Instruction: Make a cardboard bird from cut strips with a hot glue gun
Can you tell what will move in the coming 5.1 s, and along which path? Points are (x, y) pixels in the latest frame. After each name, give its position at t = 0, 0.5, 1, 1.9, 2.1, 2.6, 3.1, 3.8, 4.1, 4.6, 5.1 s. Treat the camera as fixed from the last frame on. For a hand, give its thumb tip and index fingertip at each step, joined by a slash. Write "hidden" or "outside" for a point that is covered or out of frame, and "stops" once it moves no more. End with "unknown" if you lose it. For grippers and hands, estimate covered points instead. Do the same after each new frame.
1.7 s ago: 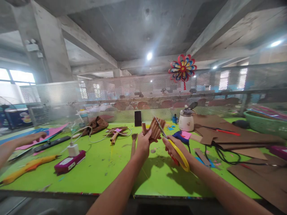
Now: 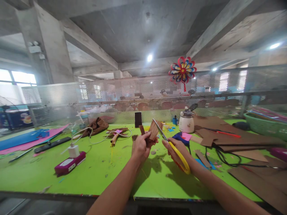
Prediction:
scissors with yellow and red handles: (172, 149) (174, 145) (172, 151) (178, 155) stops
pleated brown cardboard piece: (155, 131) (154, 132) (161, 136) (166, 142) (167, 142) (167, 139) (169, 140) (166, 139) (165, 141) (164, 141) (165, 139)
narrow folded brown cardboard strip: (142, 131) (143, 130) (152, 132) (156, 135) (157, 136) (159, 137) (163, 140) (161, 140) (162, 142) (161, 141) (160, 139)
left hand: (151, 133)/(151, 133) (153, 134)/(152, 134) (161, 137)/(160, 138) (164, 138)/(161, 141) (164, 140)/(161, 145) (167, 141)/(166, 146) (167, 144)/(167, 150) (164, 145)/(166, 150) (168, 147)/(169, 152) (167, 149)/(169, 151) (169, 144)/(170, 148)
right hand: (163, 142)/(167, 148) (166, 140)/(167, 142) (171, 146)/(171, 142) (167, 140)/(167, 144) (167, 141)/(166, 143) (168, 141)/(168, 146) (167, 142)/(171, 147) (168, 141)/(168, 144) (167, 142)/(169, 146) (167, 142)/(166, 146) (169, 142)/(170, 146)

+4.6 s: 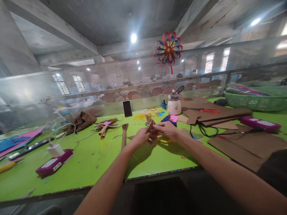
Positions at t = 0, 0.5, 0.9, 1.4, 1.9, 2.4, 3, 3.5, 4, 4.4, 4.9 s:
pleated brown cardboard piece: (151, 127) (152, 124) (152, 126) (154, 126) (156, 124) (156, 123) (156, 125) (156, 124) (153, 125) (159, 130) (159, 125)
narrow folded brown cardboard strip: (149, 127) (147, 125) (148, 127) (148, 128) (148, 126) (147, 125) (153, 131) (151, 130) (149, 129) (155, 134) (153, 132)
left hand: (155, 133)/(157, 135) (155, 129)/(157, 132) (156, 130)/(158, 135) (155, 135)/(158, 141) (155, 131)/(157, 138) (156, 128)/(158, 133) (155, 138)/(159, 140) (154, 138)/(156, 133) (156, 135)/(159, 139) (154, 139)/(155, 142) (153, 138)/(156, 139)
right hand: (153, 127)/(154, 131) (155, 127)/(157, 130) (154, 129)/(155, 131) (158, 132)/(155, 133) (156, 128)/(154, 127) (155, 127)/(155, 126) (153, 131)/(156, 130) (152, 128)/(157, 130) (158, 126)/(153, 124) (160, 127)/(157, 128) (164, 120)/(162, 120)

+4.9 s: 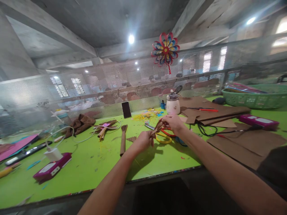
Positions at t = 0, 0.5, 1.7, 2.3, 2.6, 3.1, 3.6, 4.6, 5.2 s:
pleated brown cardboard piece: (158, 125) (155, 127) (159, 125) (153, 122) (155, 121) (154, 122) (155, 123) (154, 124) (157, 122)
narrow folded brown cardboard strip: (152, 133) (147, 129) (148, 129) (142, 126) (144, 126) stops
left hand: (152, 139)/(155, 140) (156, 136)/(158, 142) (156, 135)/(157, 140) (151, 131)/(153, 135) (153, 132)/(154, 136) (154, 130)/(156, 135) stops
right hand: (163, 121)/(161, 121) (160, 126)/(154, 123) (163, 116)/(165, 115) (155, 125)/(153, 128) (154, 123)/(154, 127) (152, 129)/(150, 128) (152, 126)/(153, 128) (156, 119)/(154, 124) (153, 124)/(155, 128)

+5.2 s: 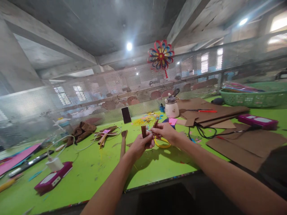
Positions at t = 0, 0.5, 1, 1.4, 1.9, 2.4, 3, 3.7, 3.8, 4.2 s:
pleated brown cardboard piece: (155, 127) (155, 126) (155, 128) (155, 128) (154, 127) (150, 128) (147, 128) (146, 130) (145, 129) (141, 130)
narrow folded brown cardboard strip: (144, 132) (148, 135) (147, 134) (145, 133) (144, 134) (135, 129) (135, 128) (137, 126) (135, 126) (133, 125)
left hand: (153, 135)/(154, 139) (154, 136)/(153, 141) (154, 137)/(153, 142) (152, 136)/(151, 141) (151, 136)/(150, 141) (145, 130)/(146, 133) (146, 129)/(145, 133) (146, 129)/(145, 131) (144, 128)/(143, 130) (141, 129)/(140, 129)
right hand: (151, 130)/(153, 134) (152, 128)/(154, 132) (155, 125)/(160, 129) (159, 118)/(161, 124) (154, 129)/(157, 129) (155, 127)/(156, 128) (151, 131)/(154, 133) (148, 136)/(151, 137) (149, 136)/(150, 137) (159, 136)/(161, 137)

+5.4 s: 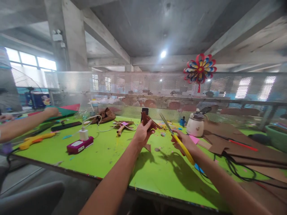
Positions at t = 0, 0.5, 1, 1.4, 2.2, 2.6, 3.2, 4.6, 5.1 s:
scissors with yellow and red handles: (178, 140) (172, 143) (172, 144) (172, 144) (171, 144) stops
left hand: (153, 121)/(152, 122) (149, 120)/(147, 120) (150, 120)/(148, 120) (150, 120)/(148, 120) (149, 120)/(148, 120) (149, 120)/(147, 119) (148, 120)/(146, 119) (151, 121)/(148, 120) (153, 122)/(151, 121)
right hand: (176, 145)/(170, 132) (175, 150)/(166, 136) stops

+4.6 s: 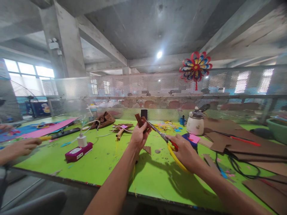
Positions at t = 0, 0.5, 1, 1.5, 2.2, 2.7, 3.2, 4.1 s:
scissors with yellow and red handles: (170, 143) (170, 143) (170, 143) (170, 144) (174, 143) (178, 155) stops
pleated brown cardboard piece: (147, 124) (148, 123) (148, 124) (149, 125) (151, 128) (154, 130) (163, 133) (170, 143)
narrow folded brown cardboard strip: (139, 121) (141, 121) (142, 121) (143, 122) (145, 121) (150, 123) (161, 131) (167, 140)
left hand: (148, 123)/(145, 122) (150, 124)/(148, 123) (151, 125)/(149, 123) (152, 126)/(151, 124) (153, 126)/(152, 124) (157, 128)/(156, 129) (168, 137)/(166, 138) (172, 148)/(172, 150)
right hand: (170, 148)/(164, 137) (170, 148)/(164, 137) (172, 148)/(165, 137) (171, 149)/(164, 138) (175, 146)/(171, 139) (168, 139)/(167, 142) (166, 141)/(168, 146) (176, 144)/(179, 147)

